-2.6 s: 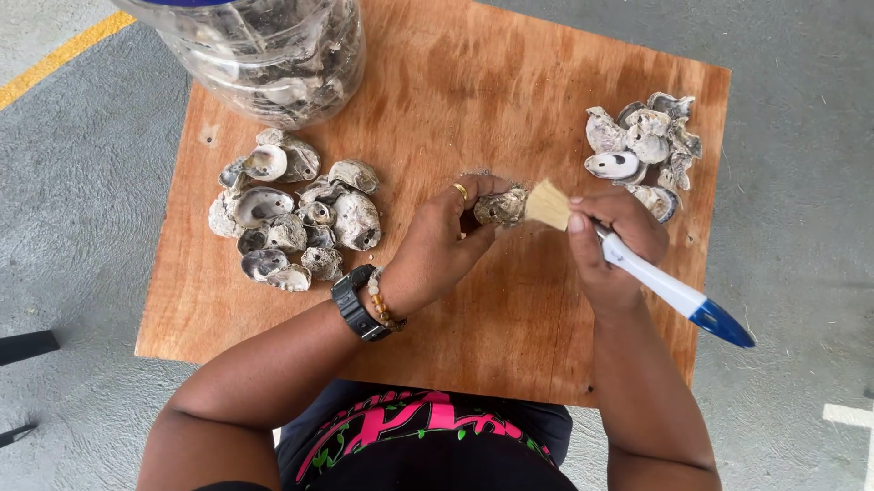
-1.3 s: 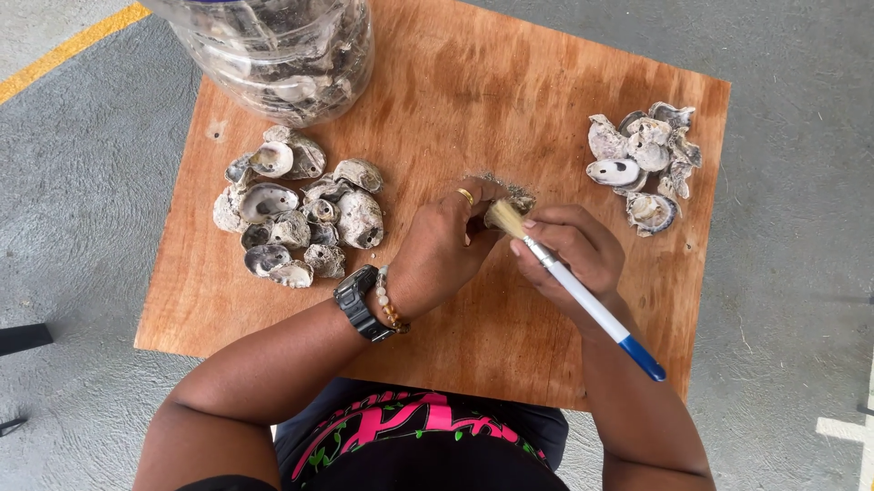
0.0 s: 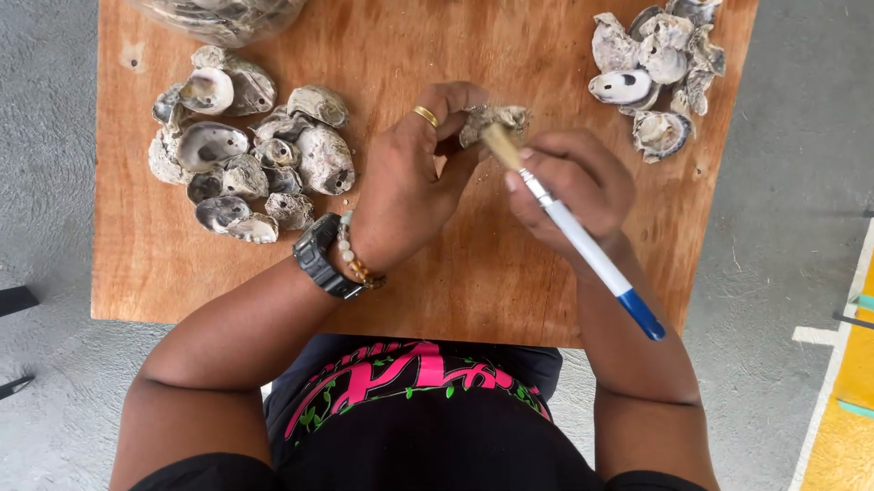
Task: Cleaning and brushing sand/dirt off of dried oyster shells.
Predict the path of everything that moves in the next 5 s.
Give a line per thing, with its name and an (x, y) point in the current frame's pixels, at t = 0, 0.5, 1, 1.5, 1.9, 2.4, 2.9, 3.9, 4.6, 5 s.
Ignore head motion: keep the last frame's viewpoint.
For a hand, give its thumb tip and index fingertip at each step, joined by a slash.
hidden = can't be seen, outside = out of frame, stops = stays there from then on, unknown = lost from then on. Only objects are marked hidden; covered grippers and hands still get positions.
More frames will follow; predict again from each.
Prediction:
rough brown-gray oyster shell: (494, 123) (496, 125) (499, 128) (503, 133) (502, 124) (503, 138) (514, 147) (522, 152) (503, 138) (507, 142)
paintbrush with white and blue handle: (572, 230) (607, 226) (621, 223) (616, 224) (617, 227) (588, 249) (577, 258) (598, 244) (637, 219) (629, 218)
left hand: (481, 149)/(475, 93) (495, 161)/(486, 110) (496, 164)/(484, 110) (503, 171)/(491, 115) (498, 161)/(488, 107) (501, 178)/(489, 125) (498, 179)/(503, 133) (500, 183)/(503, 135) (501, 174)/(494, 124) (503, 171)/(499, 121)
right hand: (508, 169)/(530, 159) (547, 155)/(566, 153) (555, 155)/(578, 150) (548, 174)/(572, 164) (561, 158)/(587, 154) (522, 190)/(550, 173) (503, 201)/(536, 189) (525, 188)/(546, 179) (565, 164)/(590, 161) (559, 169)/(587, 159)

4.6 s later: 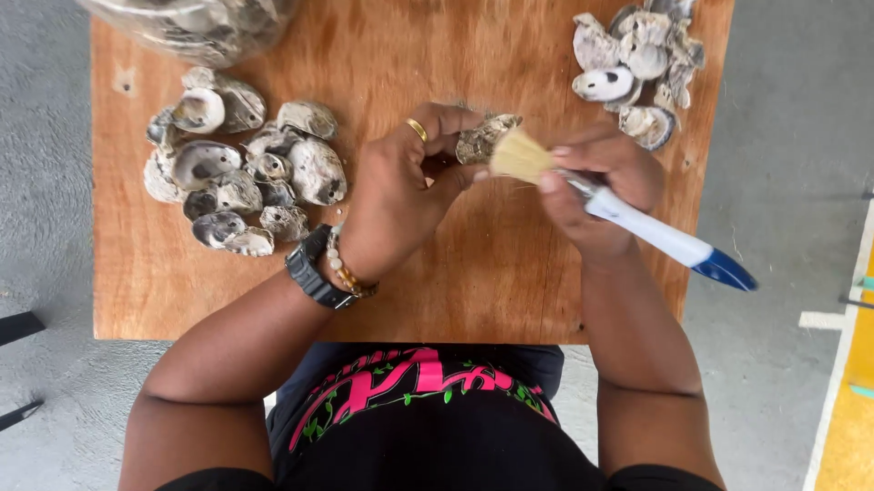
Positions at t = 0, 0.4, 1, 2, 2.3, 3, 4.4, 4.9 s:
rough brown-gray oyster shell: (485, 139) (489, 143) (486, 138) (474, 125) (472, 121) (479, 137) (472, 129) (475, 130)
paintbrush with white and blue handle: (621, 213) (612, 213) (650, 211) (598, 205) (611, 195) (607, 215) (604, 203) (637, 209)
left hand: (485, 175)/(474, 127) (486, 172)/(480, 123) (476, 163)/(474, 116) (463, 143)/(458, 100) (462, 139)/(455, 92) (475, 168)/(463, 101) (468, 156)/(460, 110) (467, 152)/(466, 106)
right hand: (547, 162)/(572, 158) (542, 168)/(569, 156) (561, 165)/(575, 163) (532, 158)/(554, 155) (547, 152)/(571, 139) (526, 169)/(547, 162) (535, 140)/(549, 150) (554, 148)/(572, 149)

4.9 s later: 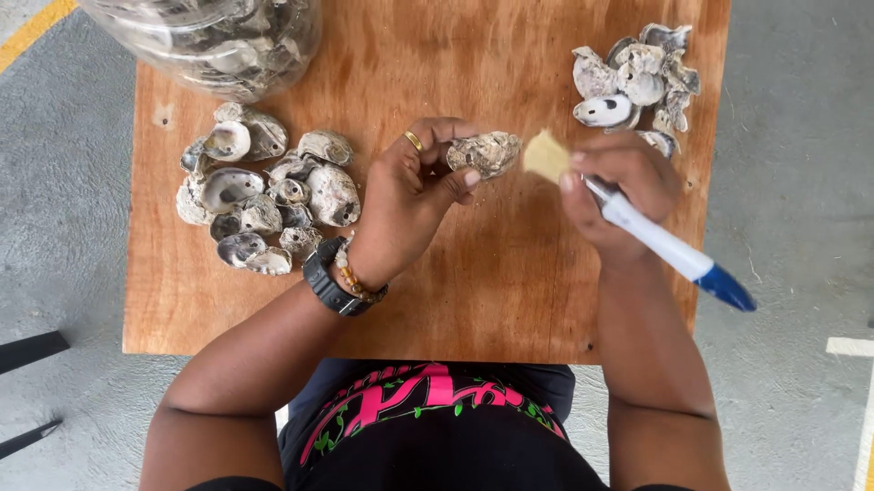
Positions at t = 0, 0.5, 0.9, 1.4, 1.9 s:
paintbrush with white and blue handle: (638, 225) (605, 242) (621, 226) (608, 223) (621, 204)
right hand: (557, 169)/(574, 171) (533, 190)/(554, 184) (544, 182)/(567, 174) (535, 180)/(557, 172) (553, 156)/(569, 154)

